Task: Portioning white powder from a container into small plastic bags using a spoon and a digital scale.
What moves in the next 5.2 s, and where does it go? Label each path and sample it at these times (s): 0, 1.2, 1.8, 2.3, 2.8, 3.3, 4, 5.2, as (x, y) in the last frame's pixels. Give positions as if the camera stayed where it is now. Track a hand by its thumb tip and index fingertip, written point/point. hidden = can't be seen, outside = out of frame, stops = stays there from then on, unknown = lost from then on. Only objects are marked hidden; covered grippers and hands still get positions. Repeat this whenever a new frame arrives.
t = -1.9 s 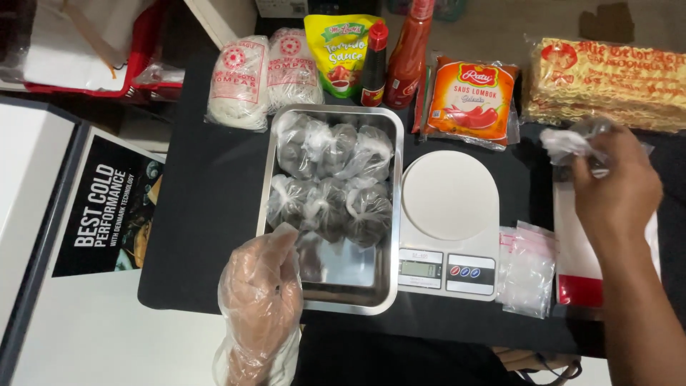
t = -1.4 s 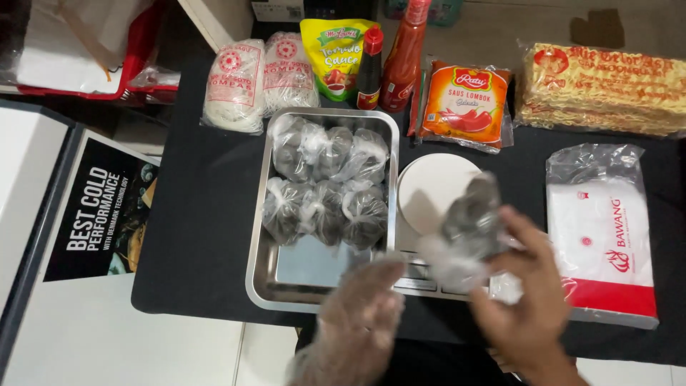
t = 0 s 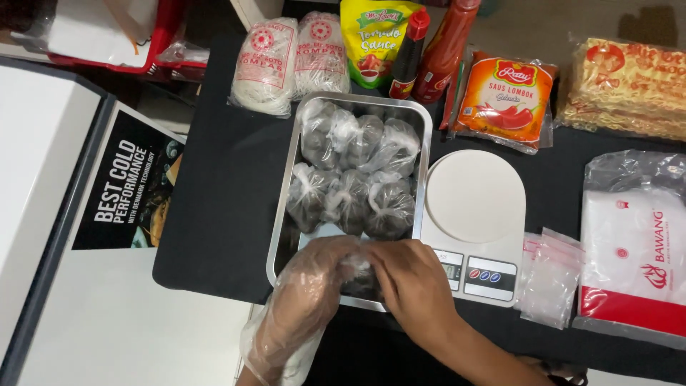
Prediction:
clear bag of dark balls: (357, 274) (355, 266) (241, 252) stops
steel tray of filled bags: (350, 202) (350, 202) (350, 202) (352, 203) (315, 210) (244, 196) (237, 191) (237, 191)
left hand: (348, 264)/(362, 249) (330, 262)/(340, 235) (231, 233)/(225, 219) (285, 206)/(286, 208) (235, 218)/(250, 217) (172, 203)/(183, 205) (207, 245)/(205, 230) (426, 223)/(414, 193)
right hand: (371, 262)/(369, 248) (388, 283)/(383, 264) (470, 278)/(463, 264) (405, 270)/(412, 232) (368, 285)/(380, 249) (296, 257)/(307, 220) (413, 285)/(394, 262) (542, 247)/(544, 225)

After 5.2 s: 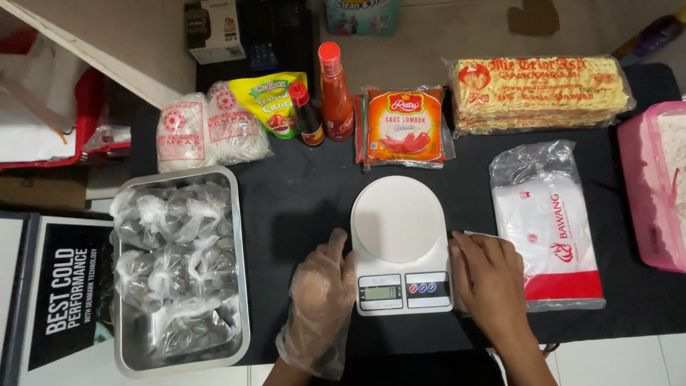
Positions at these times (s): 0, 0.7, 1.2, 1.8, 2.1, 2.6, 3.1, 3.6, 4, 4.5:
white digital scale: (401, 246) (398, 239) (338, 237) (323, 242) stops
stack of small zip bags: (476, 238) (476, 238) (476, 238) (476, 238) (476, 238) (476, 238) (479, 267) (483, 271) (471, 268) (447, 271)
left hand: (355, 256)/(340, 231) (356, 248)/(349, 230) (292, 249)/(278, 222) (261, 251)/(264, 232) (295, 257)/(271, 235) (455, 266)/(436, 259) (480, 256)/(456, 215) (476, 266)/(478, 238) (465, 261)/(463, 247) (433, 259)/(446, 251)
right hand: (456, 254)/(455, 233) (448, 250)/(445, 234) (386, 245)/(384, 228) (367, 250)/(368, 235) (401, 259)/(397, 236) (492, 283)/(510, 255) (482, 297)/(489, 272) (482, 301)/(487, 285) (521, 294)/(522, 282) (493, 270)/(474, 245)

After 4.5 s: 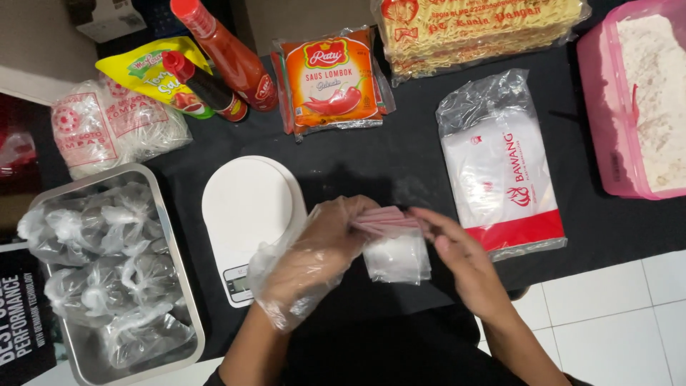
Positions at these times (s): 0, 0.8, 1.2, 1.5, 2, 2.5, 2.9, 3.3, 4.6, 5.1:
stack of small zip bags: (393, 243) (398, 234) (397, 237) (397, 239) (414, 232) (408, 223) (392, 241) (390, 239) (386, 236) (393, 243)
small clear zip bag: hidden hidden hidden hidden (371, 248) (369, 284) hidden hidden hidden hidden
left hand: (370, 237)/(385, 225) (376, 230)/(369, 190) (366, 237)/(372, 204) (366, 243)/(362, 194) (366, 251)/(365, 255) (350, 271)/(351, 277) (362, 237)/(358, 242) (373, 244)/(336, 195) (353, 234)/(361, 238) (375, 244)/(383, 219)
right hand: (433, 240)/(415, 213) (404, 229)/(400, 221) (403, 233)/(399, 216) (406, 233)/(404, 214) (419, 232)/(420, 210) (412, 229)/(413, 209) (410, 243)/(404, 223) (405, 237)/(403, 218) (386, 254)/(394, 203) (404, 258)/(421, 195)

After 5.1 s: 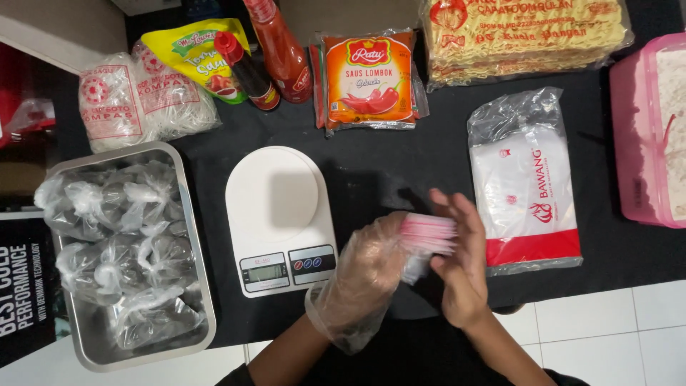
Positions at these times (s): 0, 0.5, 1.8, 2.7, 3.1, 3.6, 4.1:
stack of small zip bags: (424, 244) (414, 255) (434, 242) (442, 243) (410, 240) (405, 251) (414, 257)
left hand: (406, 244)/(416, 219) (418, 247)/(427, 236) (409, 254)/(419, 237) (408, 274)/(405, 246) (396, 253)/(400, 252) (391, 268)/(399, 262) (381, 280)/(388, 255)
right hand: (437, 260)/(458, 199) (425, 256)/(452, 190) (448, 218)/(450, 199) (435, 222)/(430, 186) (418, 237)/(415, 194) (407, 227)/(403, 207) (415, 237)/(410, 217)

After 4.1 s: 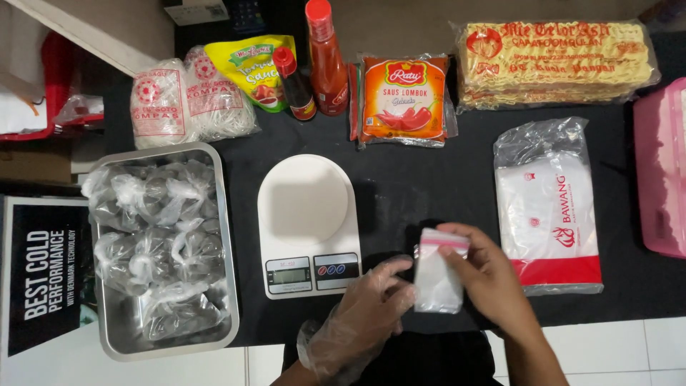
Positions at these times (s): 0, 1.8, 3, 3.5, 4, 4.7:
stack of small zip bags: (441, 270) (495, 232) stops
pink container of white powder: (663, 172) (663, 172) outside outside (671, 205) (416, 246)
left hand: (411, 289)/(416, 266) (417, 283)/(423, 261) outside/(677, 189) outside (614, 250)/(591, 243) (375, 273)/(370, 282)
right hand: (442, 251)/(437, 231) (598, 213)/(607, 195) unknown

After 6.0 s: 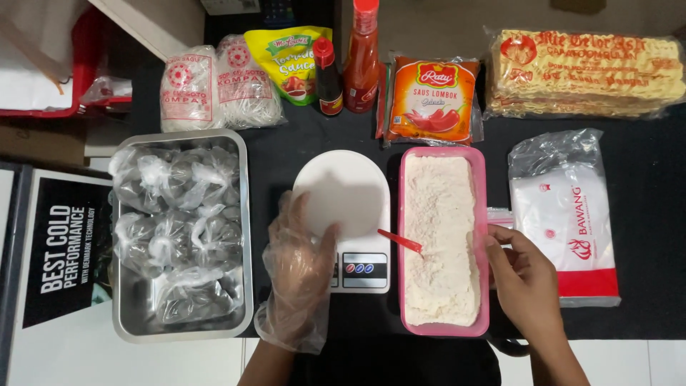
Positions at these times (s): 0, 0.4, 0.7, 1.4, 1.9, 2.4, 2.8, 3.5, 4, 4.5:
white digital scale: (341, 221) (350, 222) (353, 229) stops
red plastic spoon: (401, 241) (401, 241) (401, 241) (437, 259) (436, 255) (406, 257) stops
small clear zip bag: hidden hidden hidden hidden hidden hidden hidden (507, 243) (514, 228) (474, 224)
left hand: (338, 224)/(303, 195) (339, 223)/(315, 196) (332, 230)/(325, 215) (428, 278)/(421, 285) (424, 261)/(415, 272) (400, 285)/(386, 231) (362, 296)/(358, 276) (336, 257)/(344, 250) (361, 169)/(381, 166) (479, 216)/(468, 218)
right hand: (490, 240)/(483, 232) (491, 241)/(482, 234) (532, 239)/(518, 238) (498, 250)/(488, 236) (589, 226)/(579, 212) (578, 182)/(577, 171) (517, 222)/(519, 203) (535, 225)/(531, 215) (536, 194)/(532, 191) (479, 211)/(478, 212)

